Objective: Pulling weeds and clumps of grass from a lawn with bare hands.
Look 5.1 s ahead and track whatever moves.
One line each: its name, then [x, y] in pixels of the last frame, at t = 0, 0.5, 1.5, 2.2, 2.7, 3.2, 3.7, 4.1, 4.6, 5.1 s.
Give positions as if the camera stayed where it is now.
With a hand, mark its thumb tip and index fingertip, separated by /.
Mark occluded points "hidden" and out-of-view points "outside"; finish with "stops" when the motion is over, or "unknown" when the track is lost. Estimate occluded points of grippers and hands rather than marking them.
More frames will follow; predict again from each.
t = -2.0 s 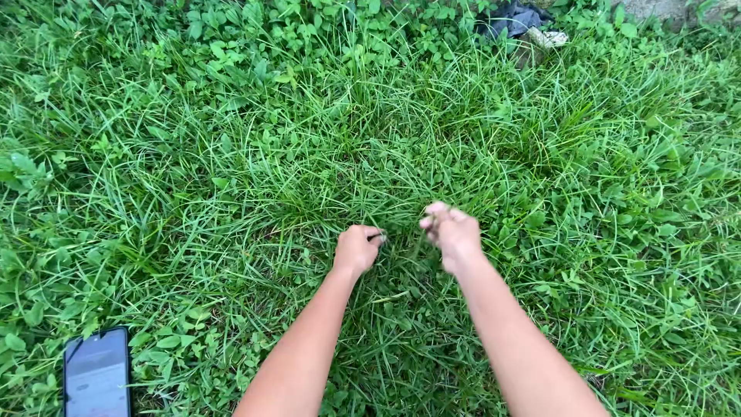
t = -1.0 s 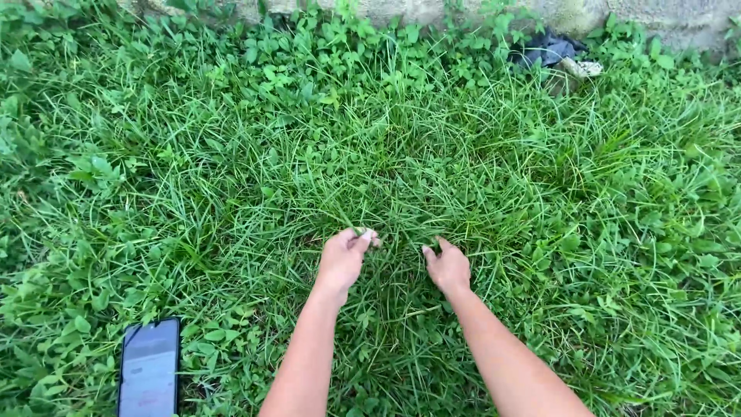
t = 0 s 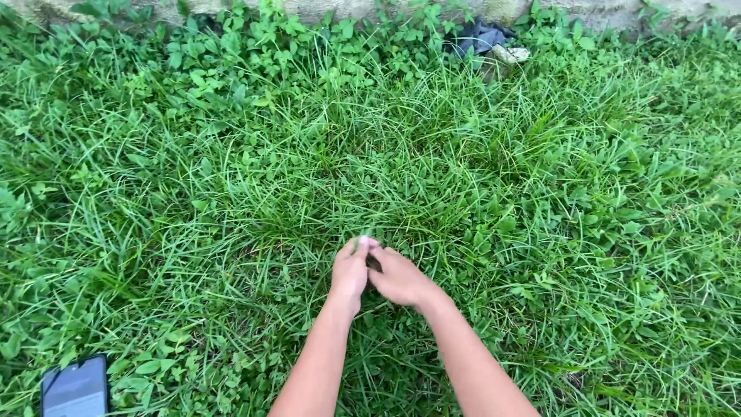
bunch of long grass and leafy weeds: [366, 249] [363, 229] [362, 232] [378, 237] [385, 236] [371, 231] [370, 231] [365, 227] [350, 224] [349, 228]
left hand: [363, 240]/[375, 244] [365, 225]/[372, 237] [362, 229]/[375, 242] [379, 238]/[392, 252] [400, 242]/[402, 247] [372, 227]/[380, 242] [381, 231]/[383, 242] [369, 230]/[380, 241] [352, 224]/[363, 237] [361, 228]/[361, 234]
right hand: [371, 267]/[370, 249] [399, 231]/[411, 218] [395, 261]/[389, 246] [438, 239]/[429, 250] [390, 254]/[388, 261] [424, 233]/[440, 218] [429, 245]/[428, 259] [369, 255]/[366, 249] [391, 230]/[403, 217] [405, 251]/[397, 260]

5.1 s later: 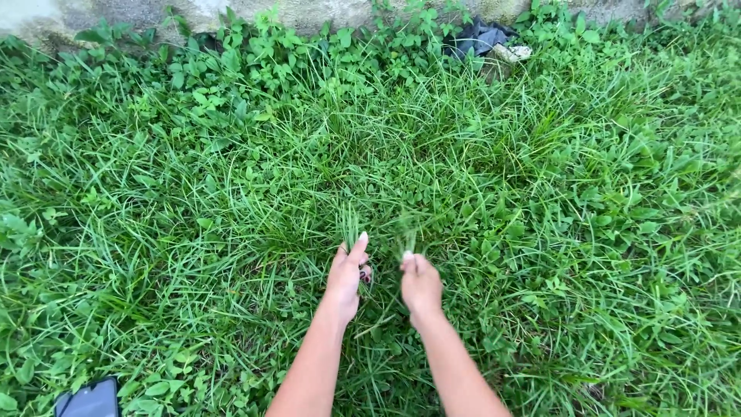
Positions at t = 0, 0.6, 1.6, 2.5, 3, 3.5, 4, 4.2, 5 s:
bunch of long grass and leafy weeds: [352, 237] [354, 240] [374, 236] [391, 267] [426, 271] [429, 261] [428, 252] [442, 264] [437, 265]
left hand: [364, 237]/[365, 244] [362, 243]/[371, 250] [382, 240]/[397, 242] [400, 268]/[408, 282] [424, 259]/[437, 273] [431, 250]/[441, 267] [441, 244]/[439, 270] [451, 248]/[447, 275] [440, 252]/[445, 268]
right hand: [411, 259]/[403, 268] [427, 262]/[423, 250] [442, 221]/[432, 224] [465, 295]/[470, 298] [440, 265]/[445, 270] [477, 267]/[493, 246] [469, 268]/[465, 272] [489, 284]/[479, 288] [498, 264]/[521, 253]

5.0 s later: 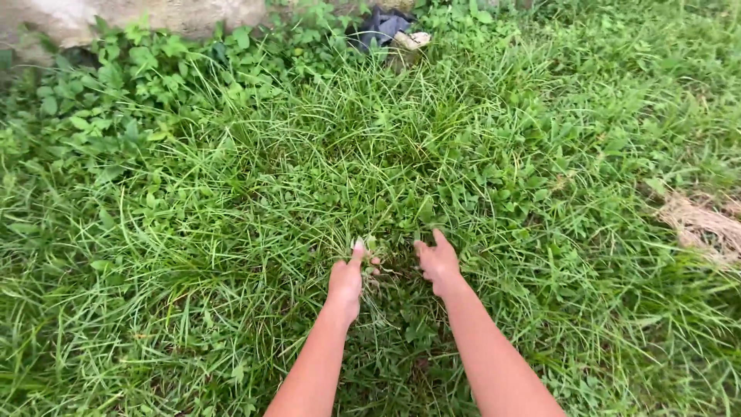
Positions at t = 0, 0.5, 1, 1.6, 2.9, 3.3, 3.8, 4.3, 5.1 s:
bunch of long grass and leafy weeds: [361, 257] [367, 259] [373, 259] [364, 257] [361, 250] [369, 253] [366, 255] [364, 230] [355, 231]
left hand: [360, 245]/[370, 258] [365, 245]/[364, 260] [372, 245]/[385, 257] [376, 247]/[376, 254] [370, 240]/[363, 237] [363, 232]/[382, 252] [373, 240]/[379, 248] [367, 217]/[366, 219] [359, 218]/[361, 228]
right hand: [416, 244]/[436, 230] [408, 234]/[416, 236] [420, 246]/[412, 256] [374, 262]/[380, 280] [402, 231]/[399, 230] [379, 253]/[380, 270] [382, 253]/[373, 245] [391, 216]/[406, 199] [384, 192]/[381, 198]

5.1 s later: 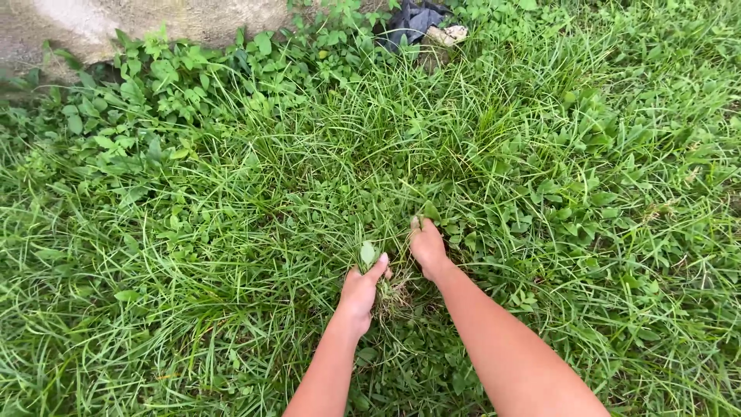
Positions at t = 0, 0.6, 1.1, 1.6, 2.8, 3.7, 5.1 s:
bunch of long grass and leafy weeds: [379, 272] [382, 299] [377, 327] [377, 310] [367, 297] [366, 295] [396, 350]
left hand: [385, 258]/[386, 268] [390, 276]/[389, 293] [398, 324]/[394, 315] [392, 309]/[380, 298] [376, 299]/[358, 298] [375, 296]/[359, 298] [408, 354]/[407, 331]
right hand: [414, 219]/[410, 224] [454, 289]/[444, 293] [414, 297]/[387, 295] [413, 298]/[430, 270] [415, 246]/[407, 261] [441, 242]/[432, 258] [457, 286]/[430, 279]

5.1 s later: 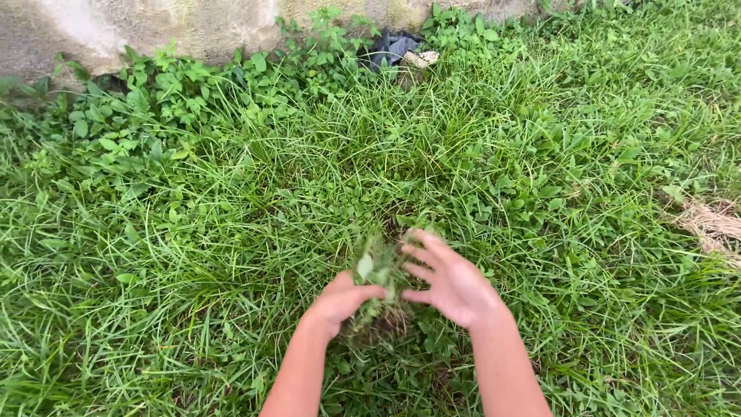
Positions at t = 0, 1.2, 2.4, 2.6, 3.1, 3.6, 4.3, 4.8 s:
bunch of long grass and leafy weeds: [375, 287] [293, 280] stops
small leafy weed sprig: hidden [418, 249] [401, 233] [291, 257] hidden hidden hidden hidden
clump of weeds with roots: hidden hidden hidden hidden hidden [473, 272] [477, 267] [488, 282]
left hand: [385, 297]/[385, 285] [355, 276]/[360, 267] [369, 293]/[375, 282] [374, 294]/[377, 287] [409, 297]/[417, 288] [417, 298]/[425, 290] [414, 298]/[421, 290] [402, 295]/[409, 287]
right hand: [423, 232]/[403, 235] [420, 251]/[413, 263] [389, 230]/[386, 244] [317, 256]/[338, 235] [463, 306]/[507, 294] [462, 283]/[470, 270] [474, 258]/[469, 264] [495, 273]/[487, 273]

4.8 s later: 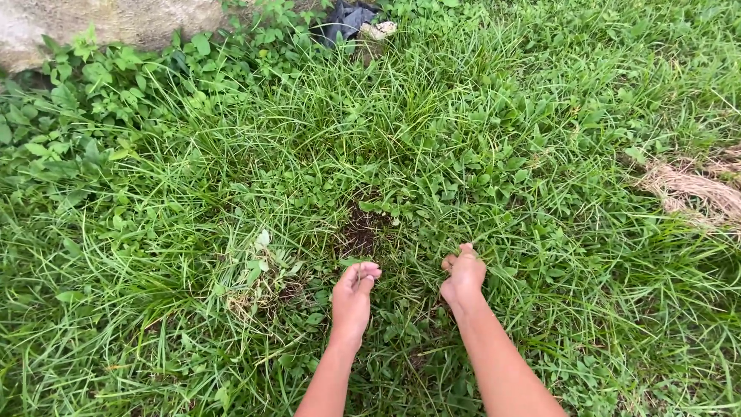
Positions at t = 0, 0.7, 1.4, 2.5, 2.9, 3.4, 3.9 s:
clump of weeds with roots: [461, 255] [419, 283] [361, 273] [367, 278] [365, 279] [363, 263] [353, 243]
left hand: [371, 277]/[377, 268] [383, 253]/[391, 245] [357, 269]/[350, 254] [367, 270]/[360, 254] [364, 274]/[355, 260] [372, 272]/[372, 264] [358, 248]/[355, 241]
right hand: [467, 245]/[460, 246] [431, 259]/[424, 261] [432, 246]/[448, 226] [431, 223]/[431, 233] [424, 262]/[411, 279] [382, 238]/[371, 255] [414, 215]/[444, 193]

